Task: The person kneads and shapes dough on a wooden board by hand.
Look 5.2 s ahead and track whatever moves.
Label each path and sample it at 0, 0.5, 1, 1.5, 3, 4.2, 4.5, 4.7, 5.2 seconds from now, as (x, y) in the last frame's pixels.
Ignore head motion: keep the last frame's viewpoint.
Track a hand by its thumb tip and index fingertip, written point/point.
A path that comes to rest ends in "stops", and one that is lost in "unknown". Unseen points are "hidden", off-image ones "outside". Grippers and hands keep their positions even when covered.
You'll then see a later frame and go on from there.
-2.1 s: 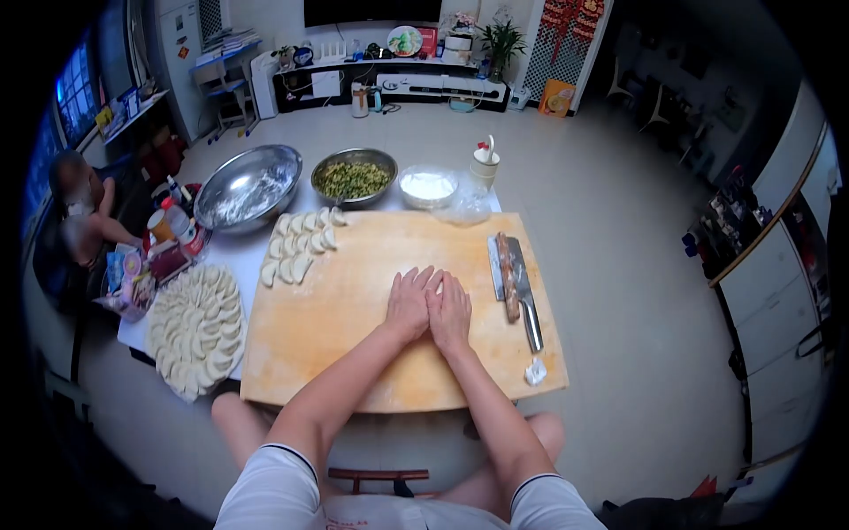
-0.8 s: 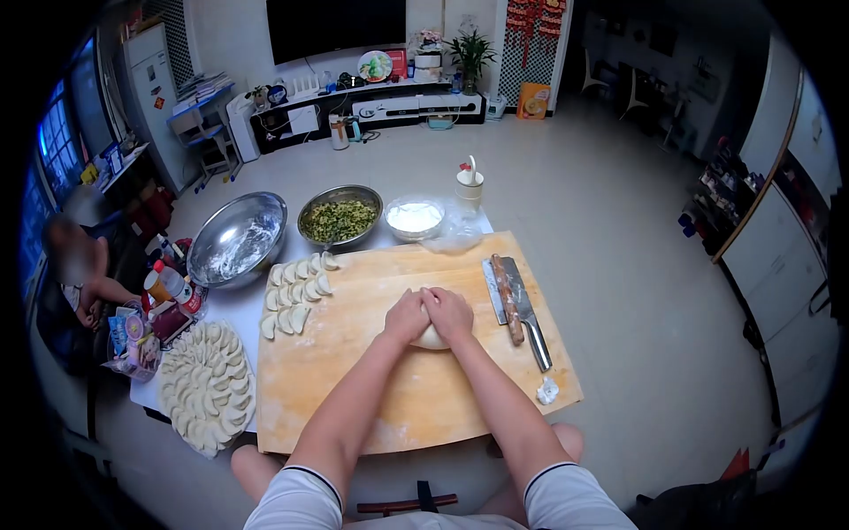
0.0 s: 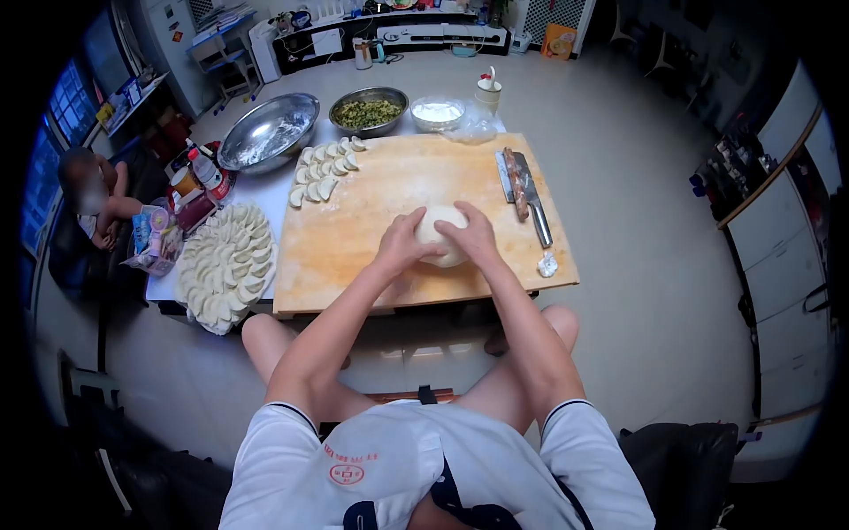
ball of white dough: (442, 235) (465, 259) (462, 245) (466, 257) (454, 235) (444, 239) (438, 226) (442, 228) (449, 232)
left hand: (442, 254)/(420, 208) (463, 260)/(453, 235) (463, 213)/(457, 209) (465, 283)/(456, 249) (446, 212)/(448, 209) (460, 269)/(432, 233) (451, 256)/(435, 227) (470, 210)/(461, 196) (450, 230)/(428, 210)
right hand: (436, 225)/(455, 205) (470, 240)/(482, 224) (456, 215)/(461, 210) (471, 257)/(477, 236) (447, 202)/(454, 198) (424, 227)/(423, 203) (443, 240)/(448, 218) (455, 217)/(461, 203) (449, 213)/(443, 202)

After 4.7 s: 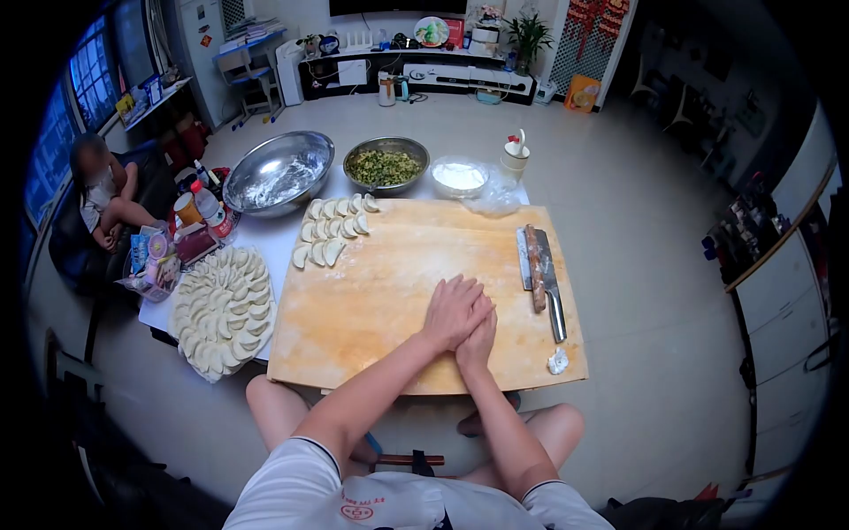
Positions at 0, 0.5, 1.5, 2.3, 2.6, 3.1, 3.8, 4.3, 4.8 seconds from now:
ball of white dough: (454, 324) (460, 324) (459, 315) (455, 312) (458, 320) (460, 314) (460, 340) (461, 312) (450, 346)
left hand: (486, 305)/(478, 286) (462, 325)/(440, 299) (460, 311)/(447, 291) (460, 275)/(454, 271) (464, 326)/(446, 306) (458, 297)/(450, 283) (452, 368)/(442, 340) (455, 283)/(454, 275) (438, 342)/(420, 317)
right hand: (469, 311)/(476, 293) (463, 303)/(457, 290) (453, 290)/(456, 284) (456, 277)/(457, 273) (456, 309)/(458, 288) (460, 299)/(466, 284) (471, 336)/(485, 310) (458, 281)/(461, 272) (456, 331)/(460, 312)

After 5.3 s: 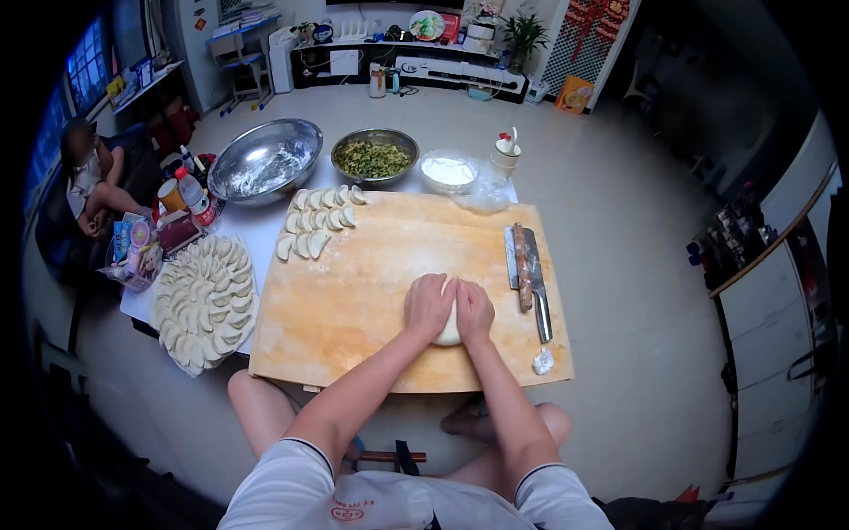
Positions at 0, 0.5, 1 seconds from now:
ball of white dough: (448, 319) (427, 335) (448, 322)
left hand: (455, 285)/(444, 276) (434, 370)/(418, 347) (454, 284)/(449, 283)
right hand: (459, 286)/(455, 283) (427, 329)/(438, 307) (449, 284)/(451, 282)

